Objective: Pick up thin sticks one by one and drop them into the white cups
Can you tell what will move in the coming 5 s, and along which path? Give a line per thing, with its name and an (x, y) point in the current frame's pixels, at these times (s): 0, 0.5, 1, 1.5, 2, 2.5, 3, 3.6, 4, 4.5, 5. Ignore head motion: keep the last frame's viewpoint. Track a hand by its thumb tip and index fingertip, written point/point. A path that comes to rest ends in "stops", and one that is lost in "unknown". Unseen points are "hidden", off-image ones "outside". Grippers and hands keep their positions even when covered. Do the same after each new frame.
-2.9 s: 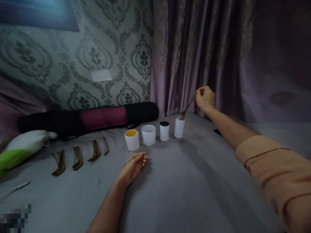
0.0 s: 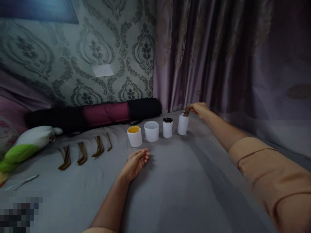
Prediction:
left hand: (146, 152)/(148, 150) (145, 151)/(148, 150) (145, 151)/(148, 150) (145, 150)/(147, 151) (146, 151)/(147, 151) (146, 153)/(147, 150) (146, 154)/(147, 150) (146, 154)/(147, 151) (144, 154)/(146, 152) (126, 150)/(128, 149) unknown
right hand: (190, 107)/(190, 107) (192, 105)/(192, 105) (198, 100)/(193, 103) (193, 108)/(191, 113) (176, 121)/(177, 125) (159, 134)/(159, 139) (156, 139)/(155, 146) (156, 140)/(155, 147) (156, 142)/(157, 149) stops

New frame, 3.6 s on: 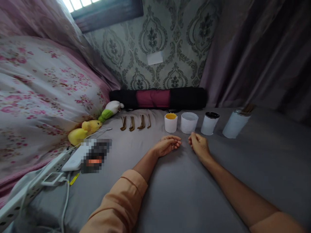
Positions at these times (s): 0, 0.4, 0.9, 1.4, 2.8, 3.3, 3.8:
left hand: (178, 142)/(180, 140) (177, 141)/(178, 140) (161, 133)/(163, 133) unknown

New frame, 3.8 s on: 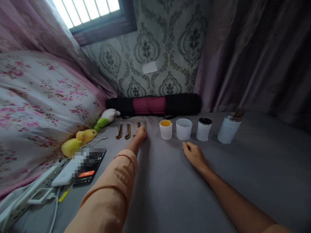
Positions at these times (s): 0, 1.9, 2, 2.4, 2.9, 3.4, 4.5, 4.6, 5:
thin golden-brown stick: hidden hidden hidden (149, 127) (151, 129) (153, 131) (153, 130) (154, 130) (160, 127)

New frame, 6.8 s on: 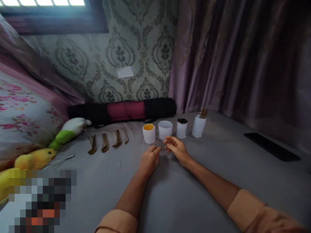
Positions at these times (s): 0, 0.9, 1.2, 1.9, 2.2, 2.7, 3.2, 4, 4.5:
thin golden-brown stick: (164, 142) (172, 137) (172, 137) (171, 139) (171, 140) (172, 140) stops
right hand: (167, 145)/(166, 138) (167, 142)/(167, 139) (168, 142)/(167, 139) (169, 142)/(167, 140) (169, 142)/(168, 139) (173, 138)/(174, 133) (178, 135)/(181, 128) (182, 132)/(185, 127) (188, 131)/(189, 130)

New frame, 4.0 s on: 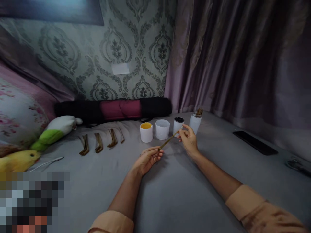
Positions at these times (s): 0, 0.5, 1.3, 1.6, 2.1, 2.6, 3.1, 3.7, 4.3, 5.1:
thin golden-brown stick: (171, 138) (172, 139) (193, 127) (214, 107) (216, 101) (210, 104) (206, 109) (202, 111) stops
right hand: (181, 130)/(183, 125) (186, 129)/(186, 128) (208, 117)/(209, 116) (235, 98)/(233, 97) (237, 88)/(237, 86) (225, 91)/(224, 89) (213, 99)/(212, 98) (207, 107)/(205, 106) (204, 109)/(203, 109) (202, 110)/(204, 110)

